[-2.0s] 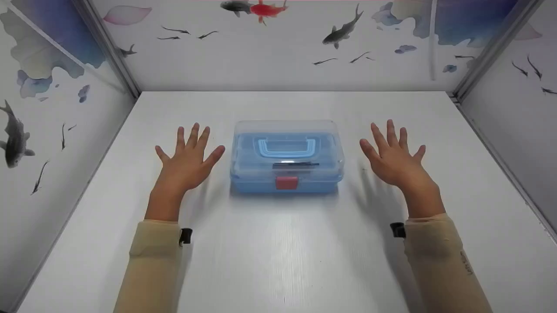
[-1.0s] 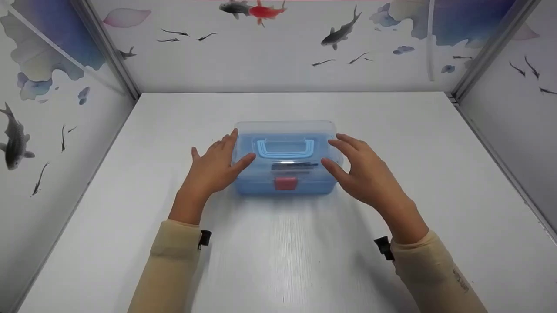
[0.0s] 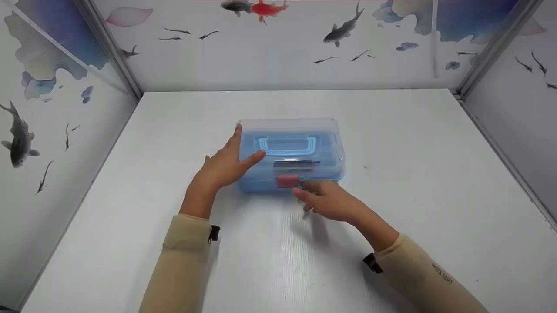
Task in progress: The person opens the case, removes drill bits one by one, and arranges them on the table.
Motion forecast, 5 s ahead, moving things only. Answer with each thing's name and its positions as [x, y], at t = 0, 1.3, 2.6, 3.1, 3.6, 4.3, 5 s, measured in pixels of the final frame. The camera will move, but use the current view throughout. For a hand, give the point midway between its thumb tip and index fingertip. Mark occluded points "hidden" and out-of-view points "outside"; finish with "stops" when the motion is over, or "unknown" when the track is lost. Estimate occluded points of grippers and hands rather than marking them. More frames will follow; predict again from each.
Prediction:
right hand: [299, 194] [296, 185] [295, 187] [297, 189] [299, 200] [304, 204] [335, 199]

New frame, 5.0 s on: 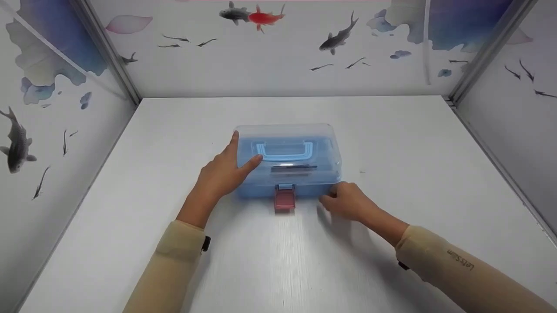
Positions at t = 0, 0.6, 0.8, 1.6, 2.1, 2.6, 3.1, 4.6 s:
left hand: [254, 146] [247, 159] [248, 166] [249, 172] [251, 171] [250, 166] stops
right hand: [332, 204] [333, 171] [329, 171] [320, 173] [327, 171] [327, 167] [327, 158] [333, 143]

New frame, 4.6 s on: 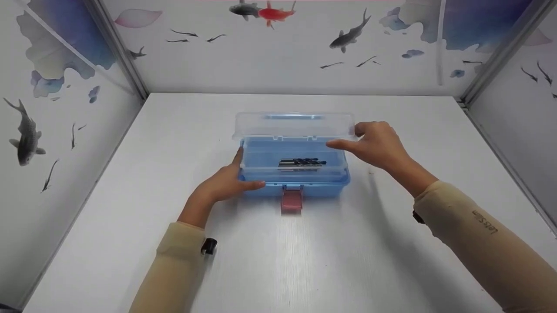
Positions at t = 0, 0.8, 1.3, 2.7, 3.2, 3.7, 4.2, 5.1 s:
right hand: [342, 143] [342, 125] [345, 117] [343, 98] [342, 96] [341, 101] [338, 104] [337, 113]

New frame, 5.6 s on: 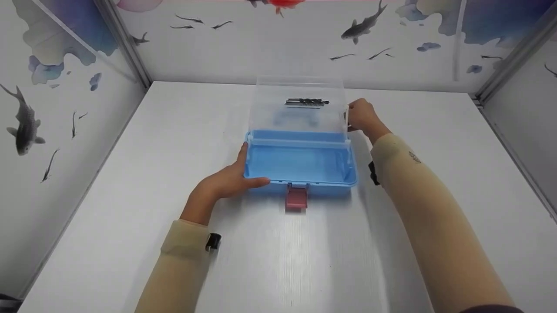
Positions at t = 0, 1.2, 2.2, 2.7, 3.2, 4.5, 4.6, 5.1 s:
right hand: [346, 114] [358, 111] [364, 112] [355, 99] [338, 99] [328, 105] stops

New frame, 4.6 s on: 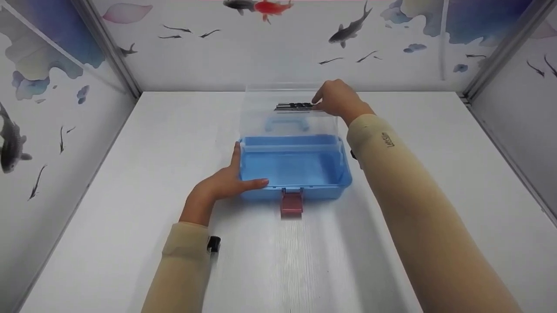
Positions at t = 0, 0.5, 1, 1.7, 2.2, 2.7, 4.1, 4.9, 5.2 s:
long dark drill bit: [297, 106] [296, 105] [299, 105] [315, 96] [333, 93] [351, 96] [383, 140] [388, 150] [390, 151]
right hand: [318, 109] [318, 110] [322, 111] [332, 92] [354, 88] [372, 92] [402, 137] [407, 148] [409, 151]

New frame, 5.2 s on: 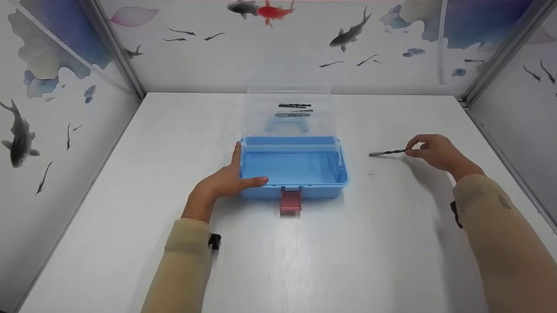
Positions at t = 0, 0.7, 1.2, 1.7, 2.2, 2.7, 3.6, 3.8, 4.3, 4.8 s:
right hand: [407, 153] [410, 160] [411, 161] [409, 155] [405, 133] [395, 104] [357, 79] [348, 79] [322, 95] [311, 111]

